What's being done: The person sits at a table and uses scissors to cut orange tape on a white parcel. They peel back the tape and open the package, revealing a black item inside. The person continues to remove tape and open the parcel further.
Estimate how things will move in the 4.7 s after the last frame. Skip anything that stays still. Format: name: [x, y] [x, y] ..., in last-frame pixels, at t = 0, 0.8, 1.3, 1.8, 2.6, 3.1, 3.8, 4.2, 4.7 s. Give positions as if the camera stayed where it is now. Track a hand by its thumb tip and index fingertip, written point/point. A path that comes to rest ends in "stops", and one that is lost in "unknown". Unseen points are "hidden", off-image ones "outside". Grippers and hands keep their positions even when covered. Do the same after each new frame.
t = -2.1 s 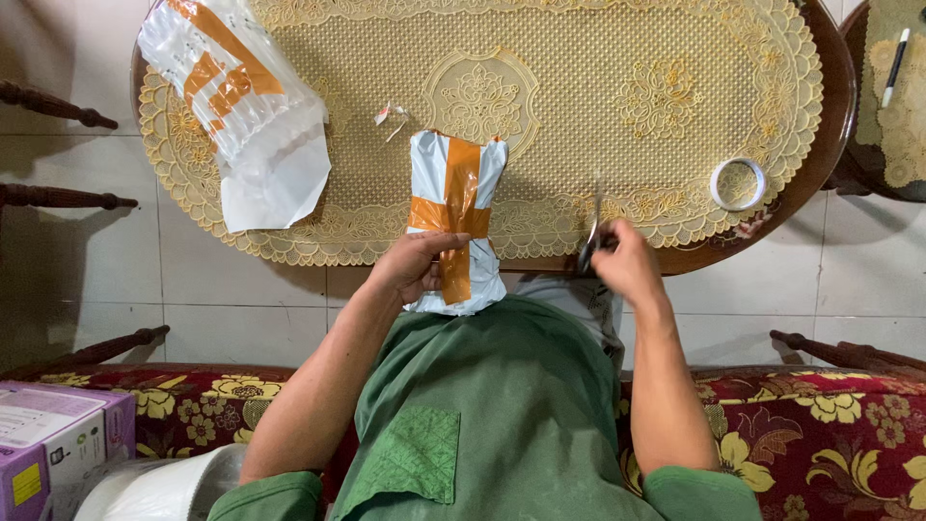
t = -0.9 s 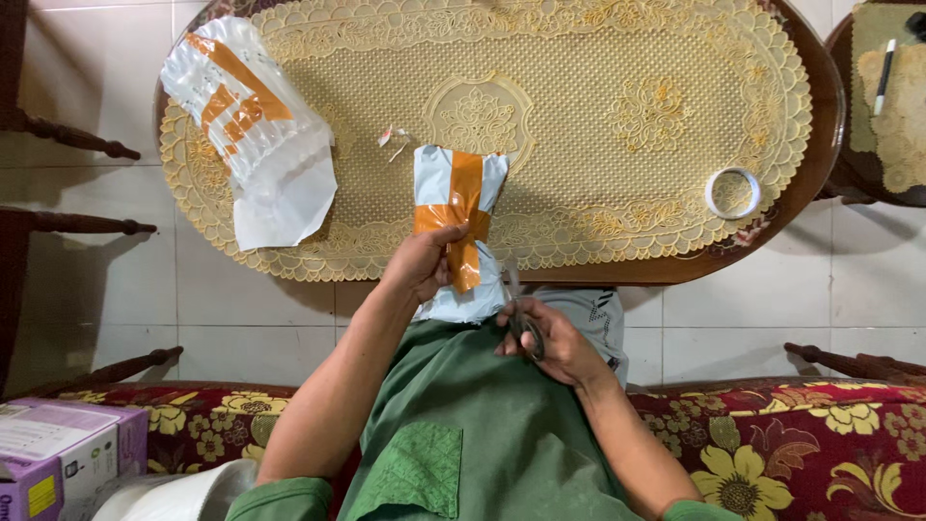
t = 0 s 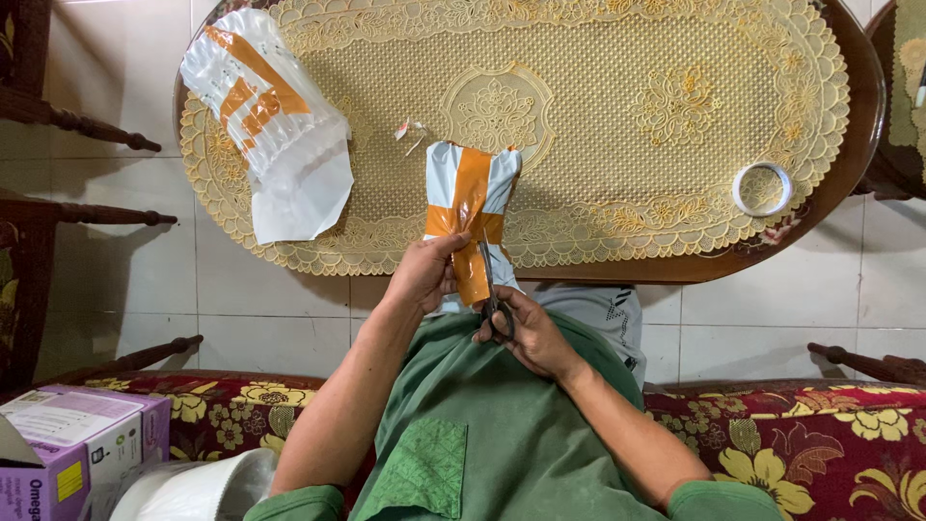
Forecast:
black-handled scissors: [491, 292] [488, 297] [522, 294] [566, 231] [600, 199] stops
left hand: [462, 235]/[466, 243] [466, 236]/[472, 243] [466, 236]/[474, 234] [451, 228]/[466, 226] [458, 235]/[469, 234] [456, 240]/[468, 238] [467, 264]/[478, 253] [474, 270]/[483, 263] [467, 282]/[472, 274]
right hand: [497, 314]/[480, 295] [495, 310]/[477, 292] [527, 312]/[502, 293] [553, 259]/[567, 231] [541, 226]/[546, 213] [505, 245]/[500, 252] [567, 222]/[575, 210] [595, 229]/[603, 202] [585, 226]/[606, 198]

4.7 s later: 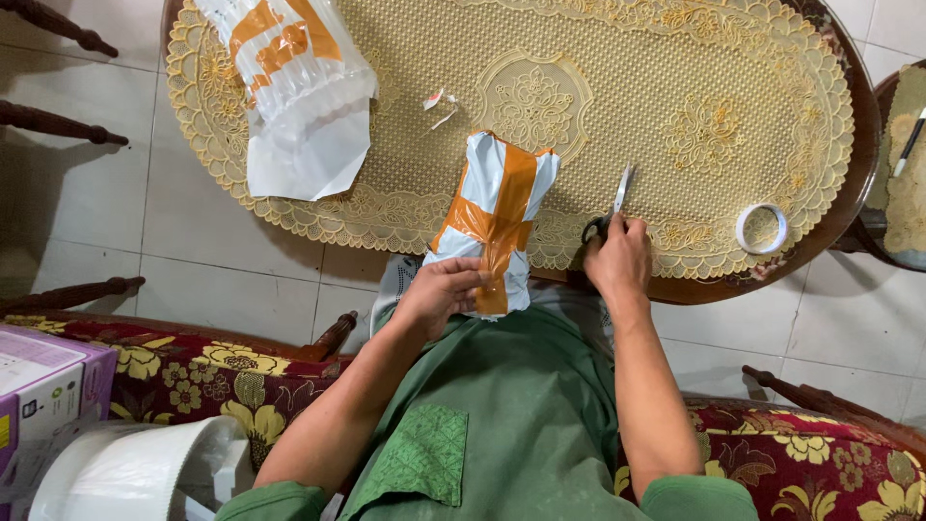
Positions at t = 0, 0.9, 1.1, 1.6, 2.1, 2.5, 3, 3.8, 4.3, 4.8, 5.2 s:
black-handled scissors: [612, 213] [574, 313] [529, 329] [505, 292] [504, 288] [505, 285] [505, 283] [504, 284] [594, 313] [604, 227] [593, 221]
orange tape strip: [503, 229] [514, 228] [522, 230] [521, 231] [524, 229] [526, 230] [525, 231] [526, 229] [523, 228] [521, 223] [518, 218]
left hand: [481, 274]/[485, 266] [497, 268]/[522, 247] [508, 274]/[530, 251] [495, 281]/[527, 261] [494, 286]/[525, 262] [495, 284]/[524, 262] [494, 283]/[523, 263] [493, 281]/[523, 261] [491, 275]/[521, 257] [485, 267]/[526, 253] [480, 258]/[519, 248]
right hand: [595, 238]/[619, 214] [554, 346]/[556, 317] [521, 367]/[525, 339] [483, 342]/[488, 320] [482, 326]/[495, 315] [487, 326]/[499, 314] [485, 326]/[496, 314] [489, 327]/[492, 317] [592, 328]/[604, 292] [613, 261]/[617, 231] [580, 250]/[589, 217]

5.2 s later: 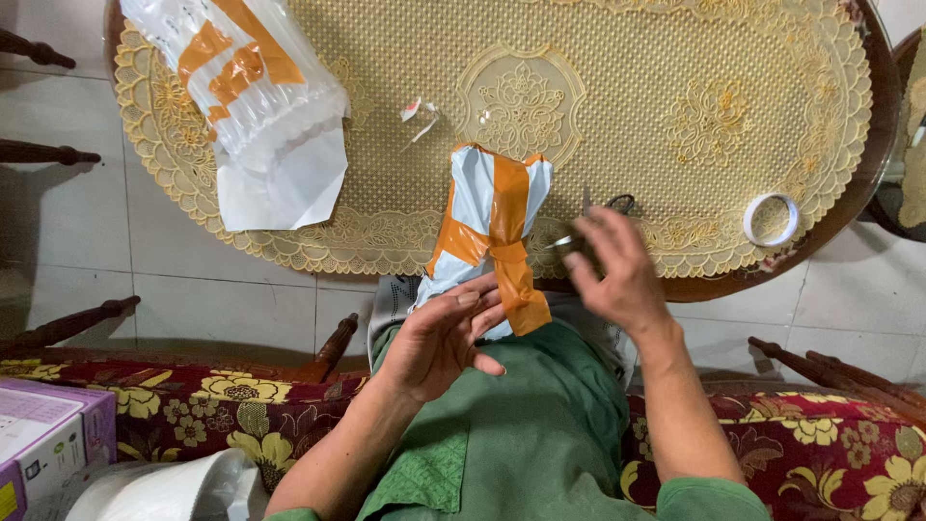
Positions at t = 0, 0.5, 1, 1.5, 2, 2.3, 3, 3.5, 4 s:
white plastic parcel: [485, 240] [475, 235] [480, 241] [481, 249] [480, 247] [480, 243] [486, 234] [481, 231] [482, 263]
orange tape strip: [506, 246] [499, 241] [507, 226] [512, 227] [529, 182] [552, 130] [534, 73] [526, 63] [557, 124]
left hand: [466, 298]/[509, 274] [457, 297]/[505, 266] [446, 295]/[448, 262] [511, 290]/[491, 242] [506, 290]/[491, 249] [506, 290]/[491, 249] [498, 291]/[491, 253] [472, 215]/[402, 168] [498, 229]/[454, 188]
right hand: [574, 262]/[582, 227] [510, 260]/[504, 240] [510, 247]/[512, 230] [520, 234]/[519, 228] [534, 176]/[534, 177] [557, 116]/[558, 125] [552, 9]/[552, 14] [556, 8]/[548, 8] [583, 98]/[573, 88]

